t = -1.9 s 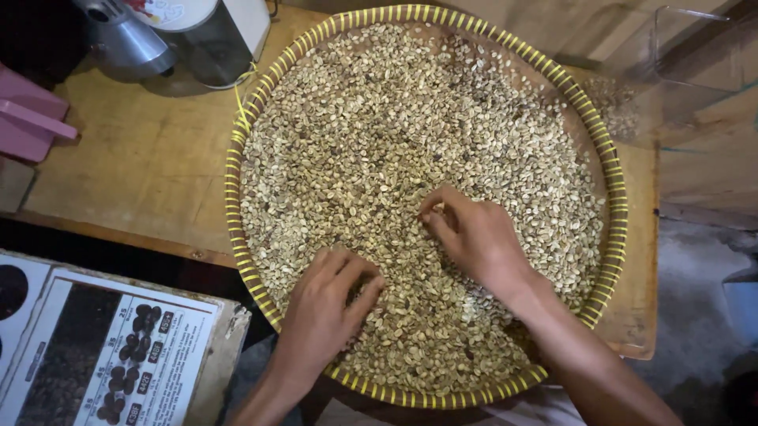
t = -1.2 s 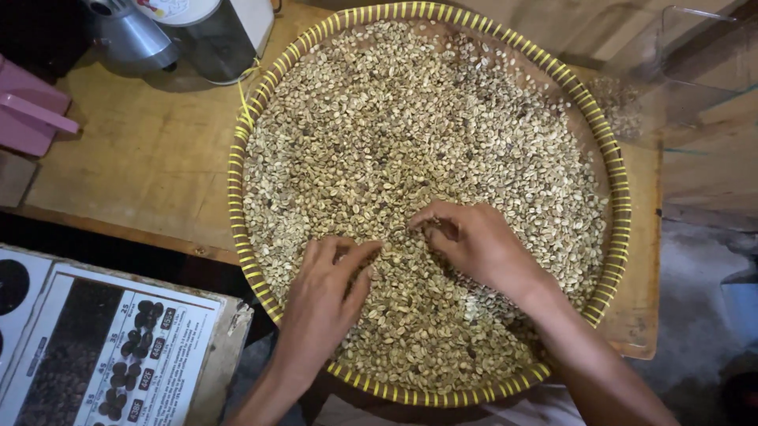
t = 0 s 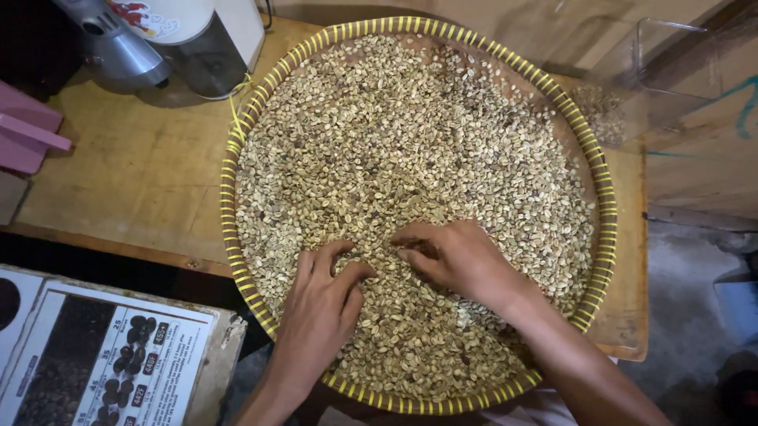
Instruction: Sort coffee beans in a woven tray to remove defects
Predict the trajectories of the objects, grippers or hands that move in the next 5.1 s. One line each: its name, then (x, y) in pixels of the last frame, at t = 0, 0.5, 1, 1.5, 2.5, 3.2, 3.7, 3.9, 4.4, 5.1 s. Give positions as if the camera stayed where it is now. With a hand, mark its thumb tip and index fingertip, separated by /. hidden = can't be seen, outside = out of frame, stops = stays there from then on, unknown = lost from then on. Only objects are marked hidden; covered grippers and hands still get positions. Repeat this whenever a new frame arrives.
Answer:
left hand: (353, 289)/(369, 276) (359, 288)/(371, 284) (353, 281)/(362, 247) (349, 284)/(372, 253) (352, 289)/(364, 290) (343, 278)/(358, 250) stops
right hand: (405, 258)/(391, 245) (415, 256)/(389, 241) (409, 248)/(385, 232) (384, 240)/(377, 227) (424, 202)/(426, 240) (392, 270)/(377, 267) (389, 259)/(384, 261) (409, 235)/(405, 251) (393, 239)/(389, 241) (375, 267)/(369, 263)

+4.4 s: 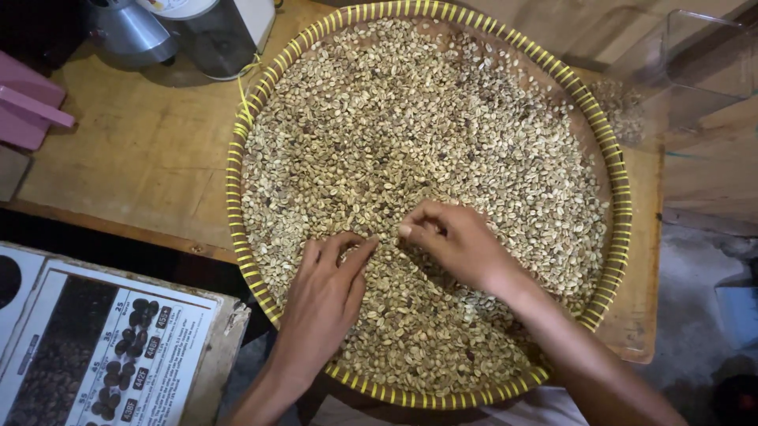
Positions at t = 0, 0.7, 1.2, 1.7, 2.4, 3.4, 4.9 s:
left hand: (356, 275)/(373, 236) (354, 278)/(371, 239) (373, 293)/(394, 271) (334, 262)/(339, 211) (367, 270)/(372, 234) (364, 259)/(365, 223) (372, 272)/(374, 242)
right hand: (404, 231)/(399, 233) (383, 259)/(377, 255) (440, 189)/(448, 221) (399, 224)/(378, 206) (426, 213)/(411, 205) (413, 237)/(397, 227) (390, 236)/(413, 243)

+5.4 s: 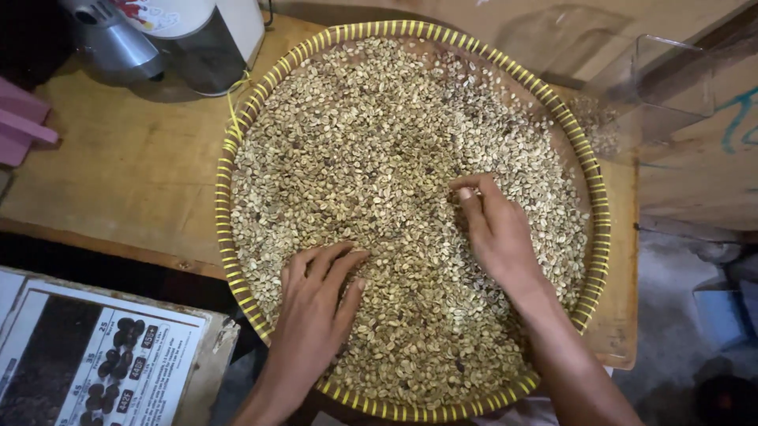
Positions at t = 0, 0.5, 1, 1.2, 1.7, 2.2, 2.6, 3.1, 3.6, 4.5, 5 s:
left hand: (361, 283)/(363, 251) (373, 290)/(380, 255) (373, 294)/(381, 272) (369, 291)/(379, 270) (371, 287)/(376, 267) (364, 274)/(374, 257) (372, 237)/(372, 208) (347, 217)/(351, 204) (344, 213)/(353, 192) (321, 213)/(340, 197) (330, 214)/(340, 198)
right hand: (466, 196)/(451, 192) (412, 241)/(384, 229) (434, 228)/(408, 205) (416, 255)/(399, 265) (440, 218)/(434, 211) (429, 242)/(405, 242) (415, 206)/(399, 210) (388, 220)/(383, 209) (418, 169)/(416, 183) (379, 234)/(367, 228) (381, 244)/(371, 227)

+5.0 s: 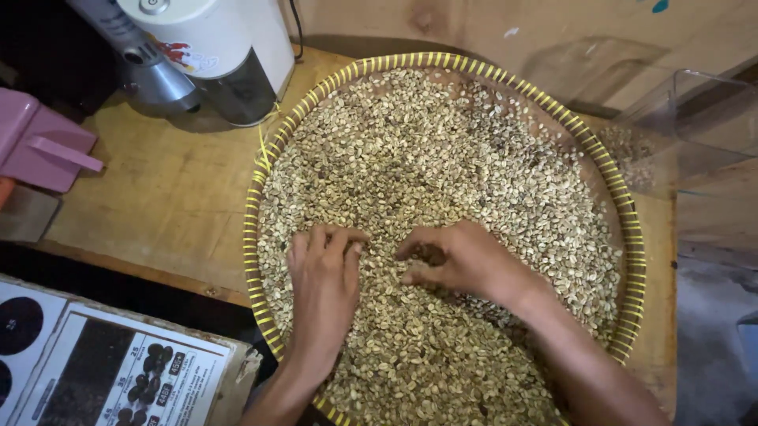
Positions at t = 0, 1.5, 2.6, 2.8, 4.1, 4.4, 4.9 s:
handful of defective coffee beans: (429, 253) hidden hidden hidden hidden hidden (456, 220)
left hand: (354, 252)/(365, 235) (369, 260)/(375, 242) (361, 261)/(376, 230) (360, 263)/(375, 230) (368, 254)/(368, 210) (398, 284)/(416, 252) (351, 253)/(374, 238)
right hand: (406, 284)/(395, 265) (435, 232)/(416, 217) (446, 230)/(419, 217) (441, 237)/(425, 247) (441, 215)/(439, 205) (446, 215)/(441, 204) (434, 233)/(427, 222)

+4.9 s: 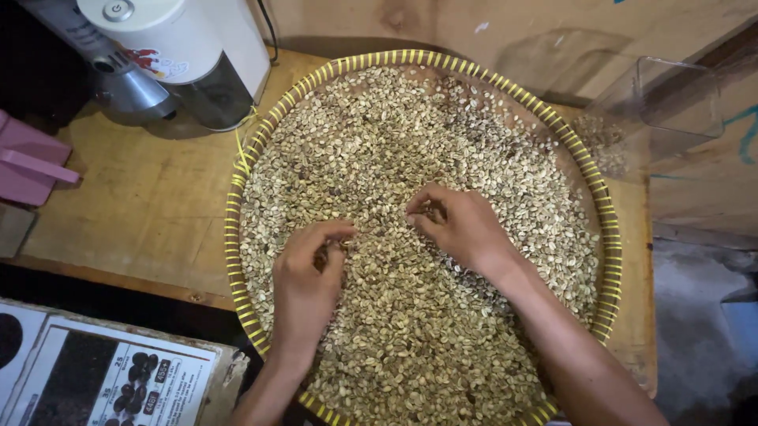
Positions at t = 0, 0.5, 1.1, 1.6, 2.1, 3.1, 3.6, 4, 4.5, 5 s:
handful of defective coffee beans: (434, 213) (423, 226) (411, 241) hidden hidden hidden hidden hidden hidden hidden
left hand: (331, 251)/(353, 235) (378, 268)/(358, 241) (373, 266)/(360, 239) (342, 255)/(364, 241) (335, 255)/(353, 231) (333, 248)/(346, 226) (335, 245)/(348, 222) (340, 248)/(351, 229) (360, 253)/(361, 236) (368, 256)/(365, 235)
right hand: (413, 227)/(406, 217) (395, 255)/(407, 246) (394, 261)/(397, 254) (410, 221)/(403, 208) (412, 226)/(402, 208) (465, 182)/(467, 179) (378, 262)/(374, 250) (447, 186)/(441, 184) (454, 191)/(433, 191) (454, 204)/(454, 204)

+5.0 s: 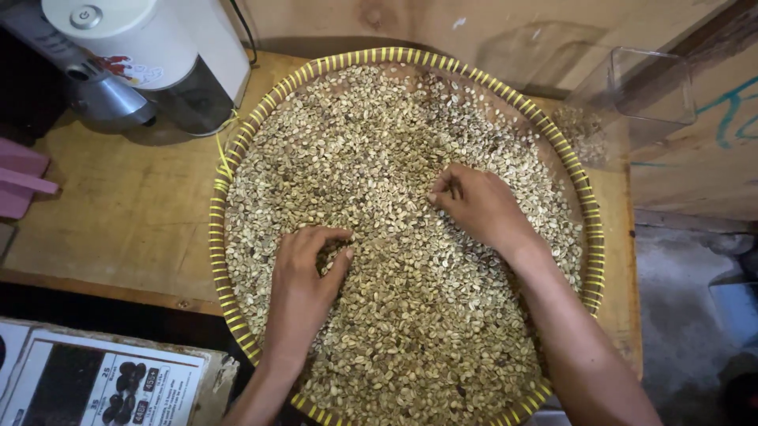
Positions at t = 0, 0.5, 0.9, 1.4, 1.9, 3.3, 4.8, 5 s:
handful of defective coffee beans: hidden (458, 195) (439, 196) (500, 165) hidden hidden hidden hidden
left hand: (350, 255)/(346, 234) (353, 257)/(349, 237) (358, 257)/(355, 236) (359, 254)/(360, 236) (361, 260)/(362, 241) (360, 263)/(359, 243) (334, 250)/(357, 234) (298, 237)/(310, 212)
right hand: (434, 199)/(434, 200) (452, 159)/(435, 169) (444, 159)/(403, 161) (500, 115)/(476, 116) (664, 46)/(685, 77) (745, 28)/(726, 21) (390, 126)/(374, 115) (363, 158)/(358, 170)

